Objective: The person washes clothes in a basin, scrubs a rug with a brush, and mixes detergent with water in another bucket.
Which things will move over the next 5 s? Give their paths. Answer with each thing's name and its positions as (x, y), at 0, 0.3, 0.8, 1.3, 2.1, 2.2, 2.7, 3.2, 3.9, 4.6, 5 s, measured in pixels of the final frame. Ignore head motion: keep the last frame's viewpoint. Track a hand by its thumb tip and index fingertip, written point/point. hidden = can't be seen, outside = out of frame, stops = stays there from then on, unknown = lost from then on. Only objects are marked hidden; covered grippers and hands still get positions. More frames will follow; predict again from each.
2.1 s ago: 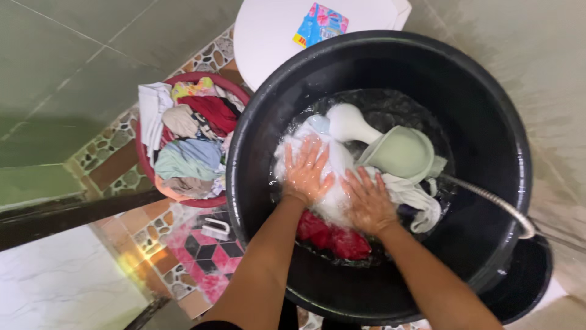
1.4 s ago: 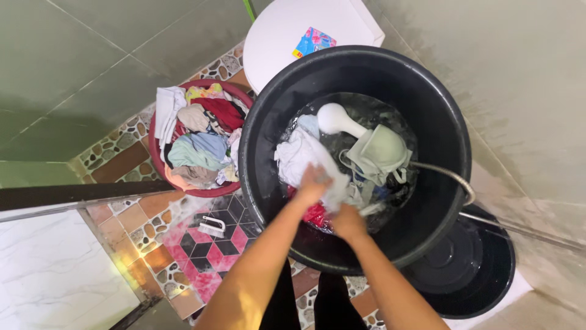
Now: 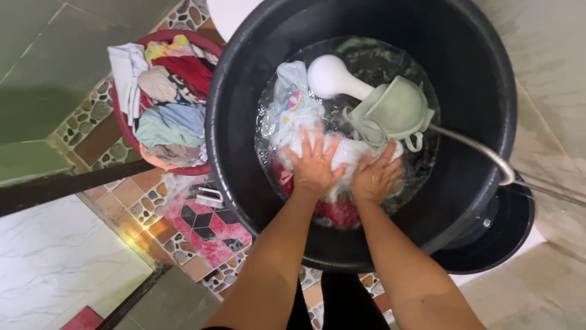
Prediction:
white garment: (348, 163) (346, 163) (355, 157) (317, 186) (356, 176) (354, 183) (343, 185) (343, 185) (343, 185) hidden hidden
left hand: (346, 168)/(336, 139) (348, 169)/(336, 139) (338, 173)/(334, 137) (321, 146)/(338, 142) (292, 191)/(284, 172) (301, 196)/(296, 177) (361, 270)/(362, 240) outside outside (221, 325)/(211, 316) (210, 254)/(197, 246)
right hand: (364, 153)/(394, 141) (363, 157)/(395, 141) (369, 164)/(394, 157) (297, 255)/(296, 245) (431, 178)/(451, 165) (411, 189)/(427, 171) outside/(311, 327) outside outside (227, 281)/(217, 260) (223, 212)/(219, 201)

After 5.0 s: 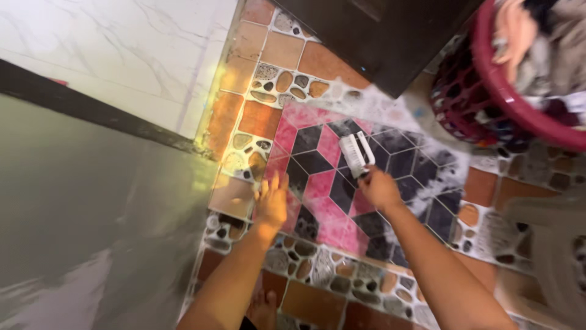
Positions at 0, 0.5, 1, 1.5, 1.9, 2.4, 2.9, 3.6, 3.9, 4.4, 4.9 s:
white scrub brush: (357, 153) (345, 148) (313, 134) (292, 157) (277, 164) (291, 119) (337, 120) (345, 128) (368, 140) (311, 162) (331, 180)
left hand: (283, 200)/(285, 175) (281, 169)/(284, 150) (281, 188)/(287, 149) (277, 185)/(268, 147) (271, 167)/(255, 146) (285, 168)/(287, 147) (299, 166)/(293, 150) (296, 173)/(292, 151) (293, 183)/(292, 151) (297, 179)/(292, 151) (257, 197)/(251, 165)
right hand: (360, 182)/(365, 167) (338, 165)/(363, 146) (319, 147)/(323, 132) (301, 171)/(298, 146) (290, 176)/(281, 153) (298, 129)/(309, 110) (332, 127)/(345, 121) (336, 140)/(357, 131) (361, 149)/(371, 154) (313, 174)/(331, 163) (332, 191)/(344, 182)

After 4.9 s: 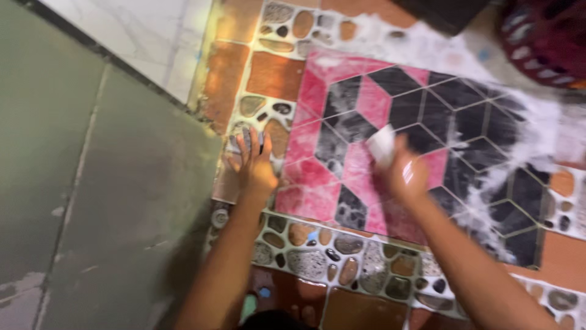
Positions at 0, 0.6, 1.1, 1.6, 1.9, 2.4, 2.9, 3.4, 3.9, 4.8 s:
white scrub brush: (382, 144) (327, 98) (310, 88) (325, 140) (347, 126) (411, 101) (414, 190) (446, 180) (475, 80) (487, 117)
left hand: (278, 179)/(267, 134) (268, 165)/(251, 133) (269, 157)/(258, 127) (285, 164)/(285, 130) (303, 179)/(303, 149) (341, 211)/(347, 157) (382, 179)/(392, 150) (400, 176)/(408, 149) (416, 182)/(425, 156) (438, 182)/(453, 155)
right hand: (379, 161)/(396, 148) (330, 122)/(339, 101) (310, 108)/(321, 83) (331, 157)/(339, 141) (353, 147)/(364, 124) (405, 125)/(422, 103) (415, 201)/(432, 181) (435, 195)/(463, 183) (460, 97)/(494, 85) (474, 140)/(506, 123)

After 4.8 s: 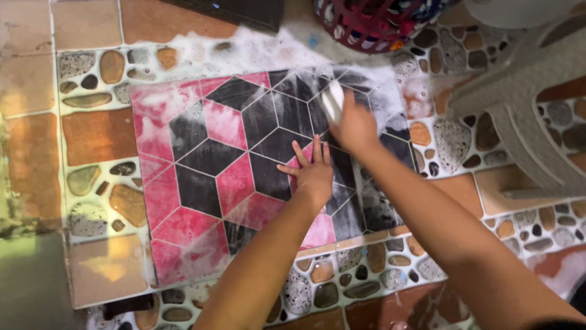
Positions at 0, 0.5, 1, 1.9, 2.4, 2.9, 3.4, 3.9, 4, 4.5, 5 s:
white scrub brush: (333, 102) (359, 103) (377, 175) (391, 194) (280, 245) (306, 235) (293, 197) (186, 180) (200, 168) (299, 112) (324, 96)
left hand: (322, 175)/(325, 144) (332, 171)/(330, 143) (344, 203)/(333, 138) (344, 202)/(336, 140) (274, 230)/(296, 189) (245, 210)/(269, 186) (203, 212)/(209, 173) (170, 212)/(169, 167) (173, 194)/(166, 161) (172, 182)/(150, 153) (174, 181)/(164, 160)
right hand: (333, 126)/(350, 102) (366, 120)/(373, 96) (384, 183)/(386, 167) (400, 203)/(402, 185) (306, 252)/(291, 227) (310, 250)/(309, 230) (291, 220)/(304, 200) (194, 200)/(212, 179) (210, 188)/(229, 164) (295, 133)/(312, 121) (309, 117)/(335, 101)

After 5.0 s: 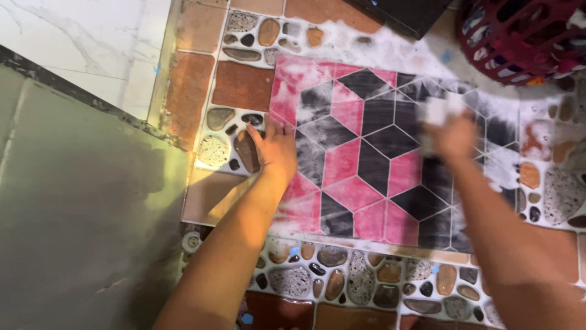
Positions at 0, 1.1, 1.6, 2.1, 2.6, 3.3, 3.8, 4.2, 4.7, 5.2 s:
white scrub brush: (441, 110) (323, 102) (333, 149) (333, 61) (334, 143) (364, 160) (373, 192) (412, 81) (430, 223) (446, 95)
left hand: (285, 143)/(281, 123) (289, 137)/(282, 121) (287, 144)/(278, 115) (288, 141)/(280, 114) (288, 143)/(280, 113) (324, 150)/(327, 112) (331, 138)/(333, 111) (361, 145)/(371, 115) (358, 142)/(370, 113) (356, 145)/(368, 113)
right hand: (419, 126)/(449, 118) (323, 118)/(337, 95) (333, 164)/(343, 142) (336, 86)/(345, 61) (340, 164)/(346, 142) (368, 176)/(378, 158) (389, 198)/(387, 172) (414, 108)/(424, 77) (446, 228)/(441, 207) (453, 114)/(461, 99)

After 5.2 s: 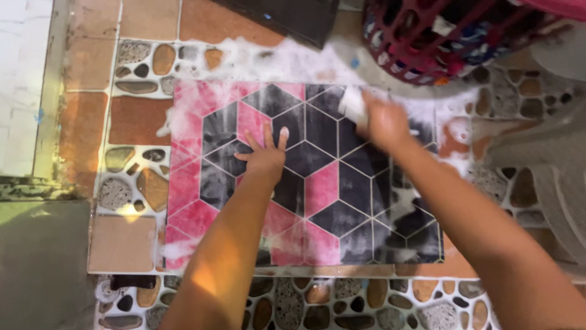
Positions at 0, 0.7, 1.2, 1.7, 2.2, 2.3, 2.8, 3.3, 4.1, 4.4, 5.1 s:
white scrub brush: (353, 105) (395, 95) (424, 194) (455, 176) (427, 172) (398, 157) (215, 224) (353, 204) (298, 229) (362, 166) (308, 252)
pink and black geometric rug: (304, 176) (304, 176) (304, 176) (304, 176) (307, 181) (297, 185) (253, 189) (259, 184) (203, 176) (228, 167) (274, 199)
left hand: (273, 165)/(282, 130) (333, 173)/(340, 139) (335, 177)/(342, 136) (333, 187)/(341, 141) (351, 208)/(343, 197) (340, 178)/(326, 187) (198, 180)/(209, 181) (240, 173)/(230, 169) (79, 112)/(94, 111) (83, 114)/(77, 95) (131, 174)/(105, 136)
right hand: (363, 123)/(368, 108) (399, 113)/(408, 94) (427, 213)/(435, 188) (446, 172)/(444, 173) (418, 168)/(426, 166) (390, 156)/(397, 156) (210, 235)/(222, 214) (354, 198)/(351, 195) (310, 229)/(296, 216) (377, 164)/(366, 151) (305, 249)/(309, 239)

